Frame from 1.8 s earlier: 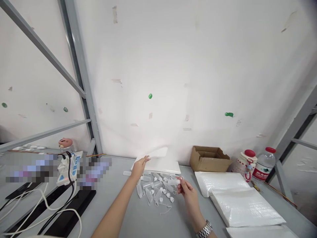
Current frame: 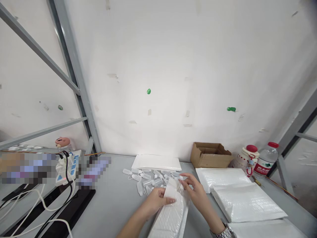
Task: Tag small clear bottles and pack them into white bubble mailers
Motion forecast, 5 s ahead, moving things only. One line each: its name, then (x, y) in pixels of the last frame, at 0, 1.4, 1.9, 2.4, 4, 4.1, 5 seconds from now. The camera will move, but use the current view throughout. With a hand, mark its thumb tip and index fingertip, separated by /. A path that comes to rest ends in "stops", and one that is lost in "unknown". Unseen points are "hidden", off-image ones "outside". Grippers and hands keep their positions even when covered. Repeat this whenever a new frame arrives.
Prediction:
white bubble mailer: (171, 213) (184, 223) (180, 218) (177, 214) hidden (174, 225) (171, 215)
small clear bottle: hidden hidden (135, 171) (173, 165) hidden hidden hidden
small clear bottle: hidden hidden hidden hidden (156, 174) (155, 174) (169, 185)
left hand: (177, 200)/(175, 200) (182, 236)/(182, 230) outside/(180, 229) (175, 202)/(173, 199) unknown
right hand: (180, 180)/(180, 179) (152, 178)/(148, 177) (137, 171)/(135, 170) (171, 167)/(173, 160) (157, 173)/(156, 173) (157, 172)/(156, 172) (175, 182)/(176, 179)

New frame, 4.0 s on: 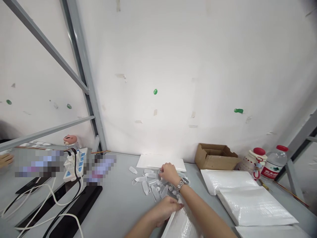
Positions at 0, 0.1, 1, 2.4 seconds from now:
white bubble mailer: hidden (181, 224) (177, 214) (174, 210)
small clear bottle: (160, 174) (159, 173) (175, 185) hidden
right hand: (161, 173)/(161, 173) (161, 171)/(160, 171) (181, 182)/(182, 179) (175, 191)/(177, 184)

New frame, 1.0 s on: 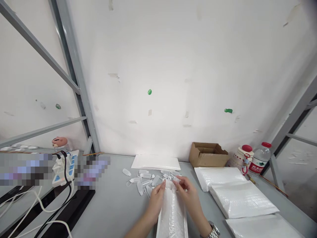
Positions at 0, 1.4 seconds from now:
right hand: (175, 181)/(176, 178) (170, 190)/(172, 183)

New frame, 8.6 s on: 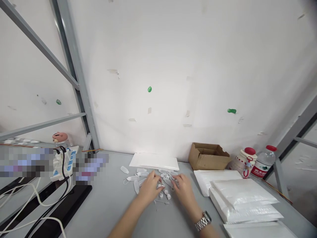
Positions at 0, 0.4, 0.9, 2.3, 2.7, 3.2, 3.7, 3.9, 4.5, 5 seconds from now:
small clear bottle: (159, 185) (157, 180) (154, 176) (168, 179) (168, 180) (169, 182) (169, 180) (167, 178) (157, 173) (165, 175)
small white tag with string: hidden hidden (173, 191) (174, 177) (172, 177) (174, 179) (172, 178) (171, 176) hidden hidden
small white tag with string: hidden hidden (169, 196) (169, 196) (169, 196) (169, 196) (169, 196) (169, 196) (169, 195) (180, 176)
left hand: (162, 185)/(162, 183) (159, 180)/(161, 177) (155, 166)/(157, 169) (171, 179)/(170, 176) (171, 181)/(170, 175) (172, 179)/(172, 176) (169, 177)/(172, 173) (167, 176)/(169, 172) (157, 169)/(156, 165) (165, 174)/(166, 167)
right hand: (175, 179)/(172, 177) (169, 183)/(169, 183) (173, 190)/(173, 189) (175, 178)/(175, 180) (174, 178)/(172, 176) (177, 177)/(172, 178) (173, 179)/(171, 177) (175, 177)/(171, 174) (170, 197)/(169, 194) (180, 177)/(178, 174)

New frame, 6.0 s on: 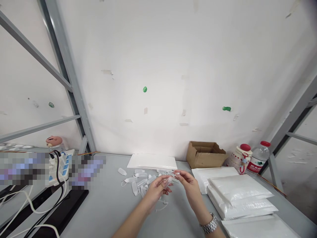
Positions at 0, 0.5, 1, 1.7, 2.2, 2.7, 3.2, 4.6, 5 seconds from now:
small clear bottle: (167, 181) (168, 184) (168, 187) (168, 184) (170, 190) (168, 185) (169, 186) (162, 181) (164, 181)
small white tag with string: (176, 175) (174, 177) (174, 181) (173, 179) (176, 185) (173, 181) (173, 180) (165, 175) (170, 177)
left hand: (168, 179)/(171, 177) (168, 179)/(171, 180) (169, 181)/(172, 186) (172, 183)/(170, 177) (171, 184)/(173, 193) (171, 187)/(169, 185) (165, 188)/(173, 184) (165, 176)/(164, 180) (170, 182)/(165, 179)
right hand: (177, 175)/(175, 172) (174, 177)/(171, 176) (174, 181)/(171, 180) (173, 179)/(172, 180) (175, 184)/(176, 185) (172, 178)/(175, 185) (171, 178)/(174, 189) (169, 181)/(166, 178) (170, 180)/(168, 180)

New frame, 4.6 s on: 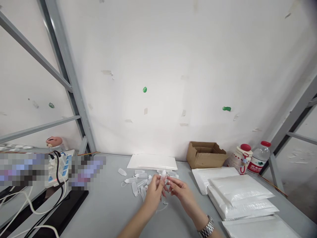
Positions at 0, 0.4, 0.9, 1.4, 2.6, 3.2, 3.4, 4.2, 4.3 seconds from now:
small clear bottle: (162, 181) (164, 181) (156, 177) (155, 176) (157, 180) (158, 182) (158, 182) (156, 176) (156, 176)
left hand: (165, 177)/(164, 180) (170, 183)/(165, 180) (162, 174)/(160, 172) (159, 173)/(158, 169) (160, 174)/(160, 174) (161, 176)/(161, 176) (161, 176)/(163, 178) (160, 172)/(162, 176) (160, 172)/(161, 177)

